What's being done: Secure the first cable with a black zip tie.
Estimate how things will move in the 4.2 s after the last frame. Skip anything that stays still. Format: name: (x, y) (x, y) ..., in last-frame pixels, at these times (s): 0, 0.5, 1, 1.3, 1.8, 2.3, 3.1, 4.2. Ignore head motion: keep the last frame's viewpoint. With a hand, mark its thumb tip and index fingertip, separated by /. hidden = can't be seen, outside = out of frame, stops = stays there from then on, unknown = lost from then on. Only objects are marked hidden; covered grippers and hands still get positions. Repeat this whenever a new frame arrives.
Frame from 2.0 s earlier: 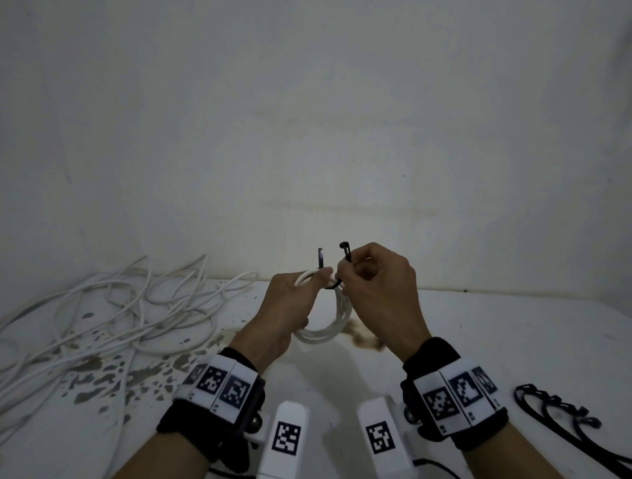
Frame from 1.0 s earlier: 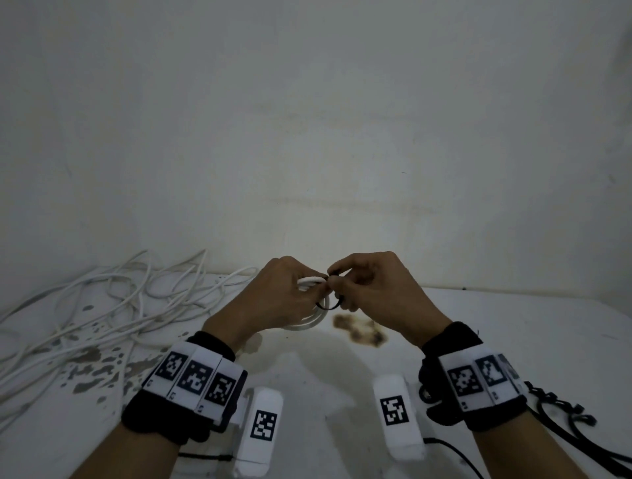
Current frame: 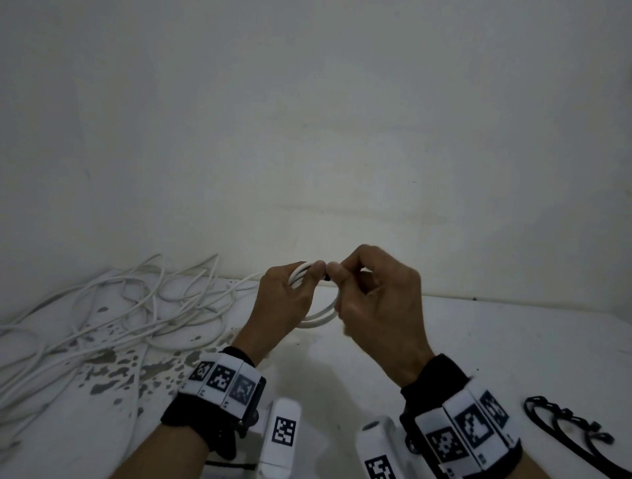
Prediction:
small coiled white cable: (314, 296) (324, 298) (327, 291) (327, 290) (329, 278) (335, 282) (332, 286) (334, 307)
black zip tie: (327, 277) (355, 294) (349, 271) (350, 271) (334, 239) (345, 240) (349, 254) (359, 265)
left hand: (324, 263)/(331, 281) (330, 253)/(322, 294) (329, 249)/(347, 263) (331, 248)/(347, 261) (326, 243)/(333, 242) (323, 242)/(307, 273) (323, 243)/(316, 267) (324, 246)/(334, 275)
right hand: (338, 263)/(349, 284) (349, 282)/(344, 291) (352, 279)/(355, 283) (351, 257)/(342, 276) (338, 273)/(334, 285) (359, 274)/(356, 273) (361, 266)/(346, 278) (367, 243)/(347, 292)

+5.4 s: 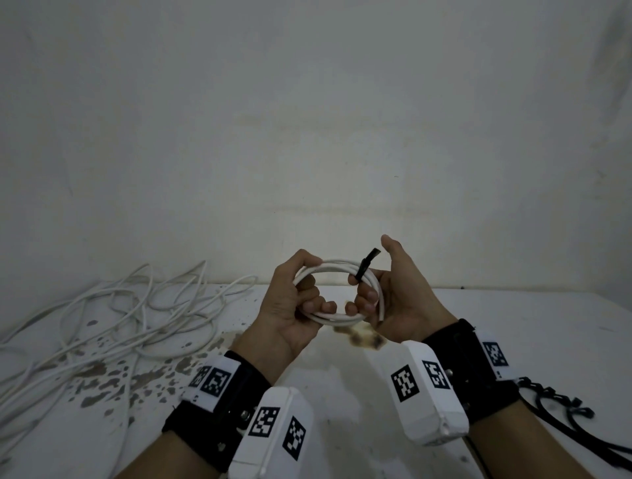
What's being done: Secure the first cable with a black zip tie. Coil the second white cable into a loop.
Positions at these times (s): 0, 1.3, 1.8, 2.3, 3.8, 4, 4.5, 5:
small coiled white cable: (338, 292) (332, 312) (336, 312) (350, 299) (430, 300) (423, 298) stops
black zip tie: (366, 265) (336, 280) (341, 267) (355, 256) (435, 269) stops
left hand: (322, 266)/(298, 283) (319, 256)/(315, 290) (314, 286)/(333, 296) (327, 293)/(333, 289) (413, 289)/(410, 294) (405, 277)/(406, 288) (377, 261)/(377, 264) (194, 267)/(192, 272)
right hand: (377, 232)/(354, 281) (344, 258)/(342, 285) (352, 305)/(343, 293) (367, 296)/(363, 278) (447, 299)/(454, 297) (452, 289)/(462, 294) (400, 272)/(404, 284) (226, 313)/(243, 323)

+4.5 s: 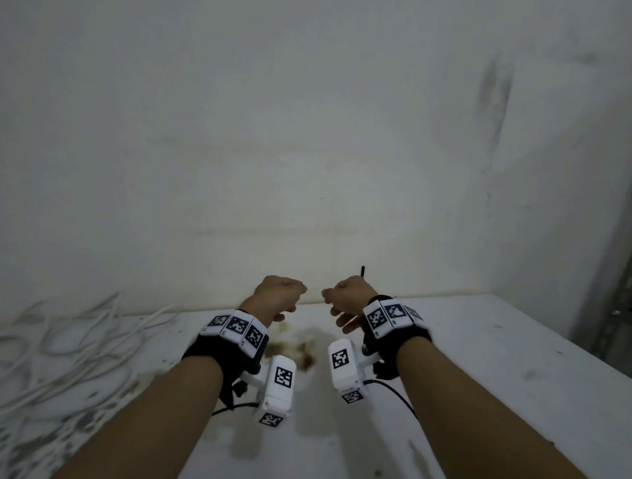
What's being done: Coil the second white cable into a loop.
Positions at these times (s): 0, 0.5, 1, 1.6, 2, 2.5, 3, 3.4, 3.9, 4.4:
long white cable: (64, 365) (64, 365) (64, 365) (75, 294) (79, 113) (134, 120) (96, 177) (91, 60) (159, 78) (223, 218)
left hand: (303, 284)/(304, 286) (91, 311)/(89, 316) outside outside (47, 294)/(60, 312) (27, 172)/(66, 210) (37, 234)/(59, 284) (70, 310)/(54, 254) (65, 224)/(92, 247) (124, 217)/(143, 209)
right hand: (325, 293)/(330, 304) (132, 359)/(155, 366) outside/(5, 464) outside/(15, 265) outside (181, 222)/(203, 196) outside/(8, 147) outside/(37, 11) (170, 77)/(175, 92) (250, 263)/(260, 283)

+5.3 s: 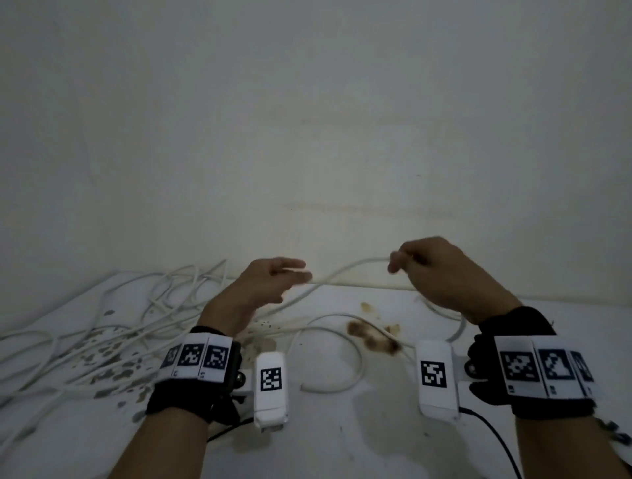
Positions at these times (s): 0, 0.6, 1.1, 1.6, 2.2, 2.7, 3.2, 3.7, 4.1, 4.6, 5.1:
long white cable: (360, 262) (345, 218) (375, 220) (316, 222) (357, 216) (302, 265) (316, 303) (344, 265) (322, 245) (269, 223) (264, 254)
left hand: (309, 268)/(306, 262) (275, 232)/(276, 256) (337, 240)/(325, 275) (256, 213)/(246, 235) (288, 244)/(289, 280) (208, 235)/(192, 248) (328, 269)/(336, 284) (329, 240)/(310, 261) (263, 208)/(262, 252) (224, 209)/(211, 231) (211, 208)/(215, 229)
right hand: (396, 255)/(389, 277) (405, 264)/(405, 227) (405, 212)/(411, 236) (361, 259)/(370, 285) (416, 232)/(401, 255) (359, 285)/(365, 314) (314, 294)/(322, 310) (374, 245)/(405, 263) (407, 204)/(401, 236) (359, 249)/(348, 285) (296, 306)/(306, 317)

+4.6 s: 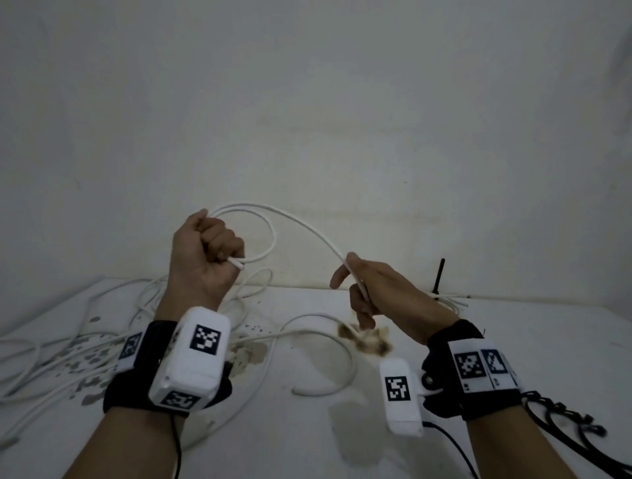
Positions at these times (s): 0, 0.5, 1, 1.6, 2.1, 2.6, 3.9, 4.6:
long white cable: (262, 227) (257, 258) (311, 272) (328, 272) (273, 239) (280, 255) (277, 258) (292, 255)
left hand: (217, 213)/(204, 235) (204, 213)/(207, 233) (314, 234)/(319, 270) (328, 242)/(311, 272) (236, 205)/(224, 237) (256, 219)/(243, 252) (257, 226)/(236, 252) (277, 213)/(248, 237)
right hand: (349, 253)/(339, 287) (288, 309)/(298, 320) (304, 260)/(312, 274) (344, 245)/(379, 265) (355, 267)/(349, 303) (393, 200)/(370, 197) (325, 292)/(342, 303) (328, 251)/(325, 280)

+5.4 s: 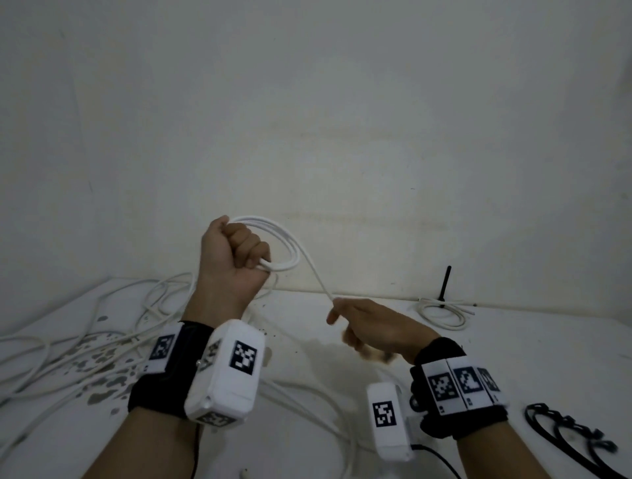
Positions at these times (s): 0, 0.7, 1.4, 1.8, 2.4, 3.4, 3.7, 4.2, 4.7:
long white cable: (272, 244) (282, 278) (330, 284) (330, 294) (338, 272) (328, 291) stops
left hand: (237, 218)/(228, 241) (272, 220)/(272, 246) (340, 246)/(341, 284) (345, 246)/(315, 282) (328, 245)/(291, 258) (324, 242)/(313, 269) (328, 241)/(319, 270) (330, 243)/(317, 268) (334, 245)/(319, 271)
right hand: (337, 292)/(331, 323) (300, 305)/(319, 329) (330, 257)/(350, 278) (336, 246)/(355, 266) (357, 224)/(368, 275) (337, 260)/(328, 247) (343, 255)/(328, 249) (347, 249)/(333, 252) (352, 250)/(341, 253)

